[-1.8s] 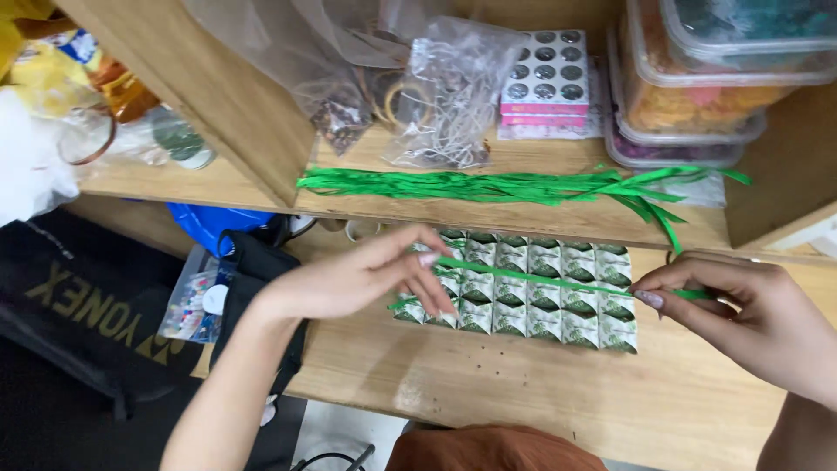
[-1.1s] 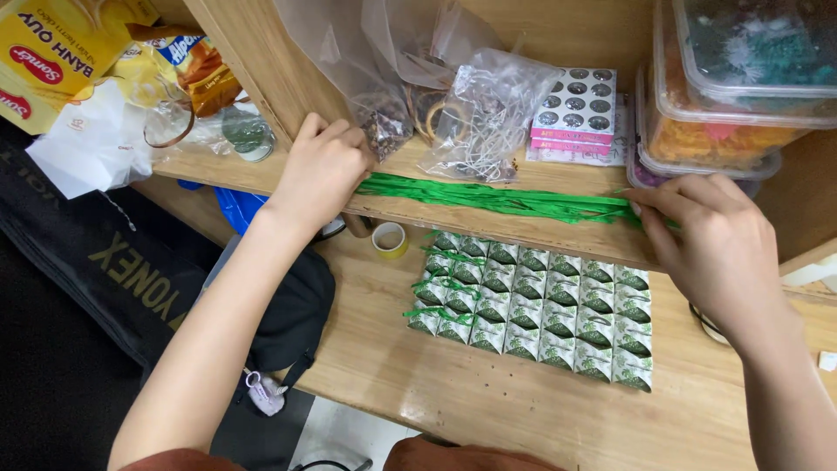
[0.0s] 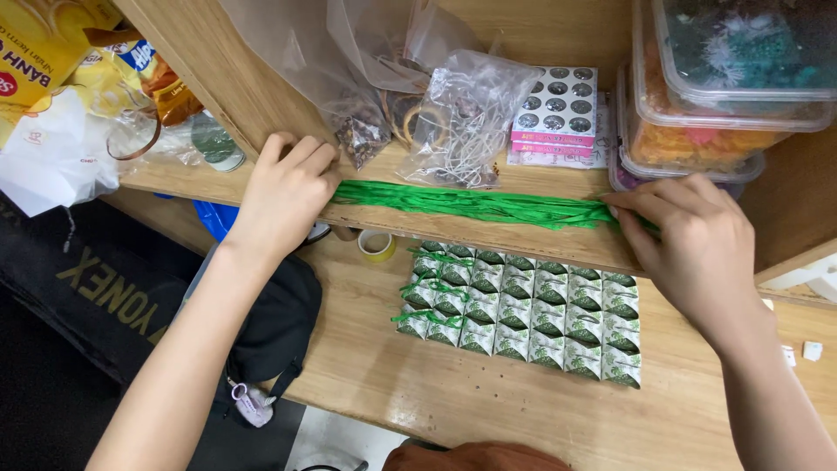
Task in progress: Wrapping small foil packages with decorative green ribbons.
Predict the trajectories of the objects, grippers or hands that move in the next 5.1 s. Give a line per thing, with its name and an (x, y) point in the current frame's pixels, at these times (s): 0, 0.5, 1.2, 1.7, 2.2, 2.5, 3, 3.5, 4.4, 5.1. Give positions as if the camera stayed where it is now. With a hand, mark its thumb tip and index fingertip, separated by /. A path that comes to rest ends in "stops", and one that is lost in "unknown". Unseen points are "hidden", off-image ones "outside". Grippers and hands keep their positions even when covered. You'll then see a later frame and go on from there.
small green and white leaf-print package: (489, 259) (489, 259) (489, 259) (483, 255) (492, 402) outside outside outside outside (496, 410)
green ribbon: hidden hidden hidden hidden (541, 399) (589, 405) outside outside (543, 432) (520, 390)
left hand: (326, 191)/(330, 181) (322, 245)/(332, 211) (387, 452)/(375, 431) unknown
right hand: (622, 214)/(617, 201) (682, 288)/(681, 285) (501, 246)/(500, 231) (516, 262)/(524, 250) (541, 411)/(549, 398) (580, 440)/(589, 424) outside outside (550, 456)/(549, 447) (531, 403)/(530, 399)

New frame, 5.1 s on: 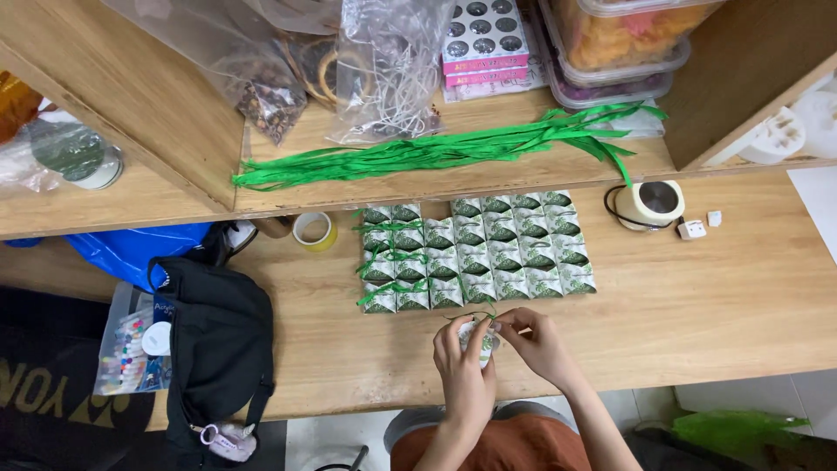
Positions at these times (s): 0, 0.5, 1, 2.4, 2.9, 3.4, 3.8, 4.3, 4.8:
small green and white leaf-print package: (477, 340) (473, 326) (464, 325) (481, 305) (470, 300) (476, 315) (470, 315) (471, 318) (471, 326)
green ribbon: (487, 318) (470, 302) (453, 299) (477, 273) (456, 272) (464, 289) (459, 299) stops
left hand: (488, 359)/(486, 321) (492, 341)/(483, 308) (465, 324)/(450, 302) (471, 298)/(470, 296) (462, 302)/(460, 293) (463, 314)/(461, 310) (465, 319)/(462, 315) (463, 320)/(460, 320) (457, 321)/(451, 321)
right hand: (500, 326)/(497, 323) (493, 310)/(490, 308) (473, 302)/(474, 302) (490, 295)/(496, 287) (487, 293)/(483, 275) (484, 296)/(478, 286) (480, 303)/(470, 301) (483, 303)/(480, 302) (478, 304)/(478, 296)

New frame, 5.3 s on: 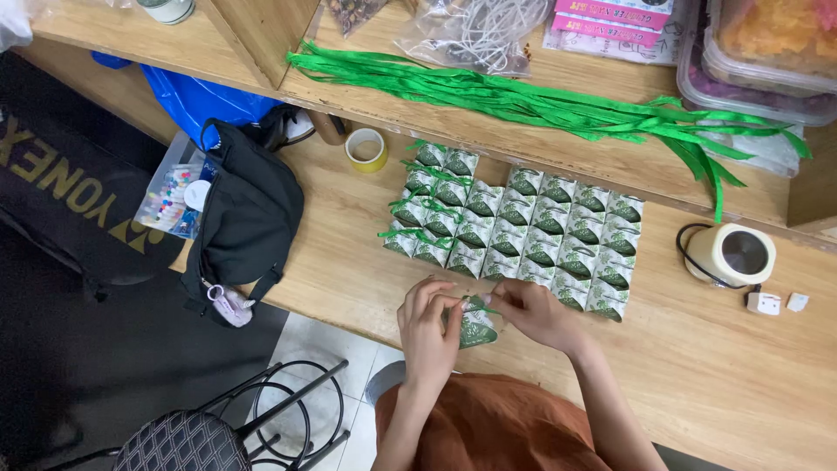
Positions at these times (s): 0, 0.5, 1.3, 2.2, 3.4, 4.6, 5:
small green and white leaf-print package: (476, 324) (423, 306) hidden (466, 330) (466, 330) (475, 229) (480, 213)
green ribbon: (477, 302) (508, 263) (538, 287) (566, 177) (529, 97) hidden hidden
left hand: (460, 307)/(454, 306) (414, 299)/(411, 298) (504, 298)/(526, 280) (379, 166)/(386, 153) (310, 46)/(334, 50) (394, 382)/(394, 369) (400, 395)/(397, 385)
right hand: (488, 301)/(498, 309) (564, 253)/(558, 263) (556, 263)/(552, 266) (716, 202)/(706, 189) (757, 153)/(741, 122) (493, 226)/(491, 222) (507, 165)/(508, 154)

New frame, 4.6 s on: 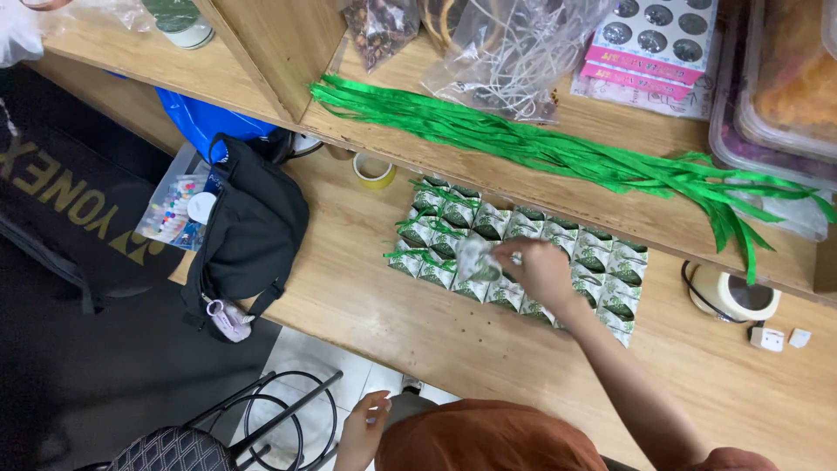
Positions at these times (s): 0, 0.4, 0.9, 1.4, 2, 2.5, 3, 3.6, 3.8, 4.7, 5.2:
small green and white leaf-print package: (477, 259) (482, 243) (488, 224) (494, 205) stops
small green and white leaf-print package: (437, 272) (437, 272) (437, 272) (430, 274) (436, 360) (500, 357) (493, 352) (487, 358) (492, 350) (480, 336) (471, 333)
green ribbon: (438, 262) (438, 262) (438, 262) (431, 262) (438, 325) (509, 321) (510, 319) (497, 309) (481, 307) (483, 301) (478, 299)
left hand: (387, 406)/(387, 392) (391, 418)/(388, 407) (395, 403)/(390, 391) (395, 388)/(393, 371) (452, 384)/(418, 317) (507, 380)/(505, 326) (517, 366)/(509, 332) (498, 368)/(491, 323) (492, 348)/(486, 318) (499, 355)/(501, 320) (491, 348)/(491, 313)
right hand: (495, 258)/(493, 253) (511, 193)/(512, 181) (514, 200)/(513, 195) (438, 280)/(439, 265) (450, 347)/(447, 331) (562, 353)/(570, 341) (522, 344)/(524, 327) (693, 287)/(723, 286) (629, 316)/(695, 296) (515, 338)/(515, 322) (504, 329)/(503, 317)

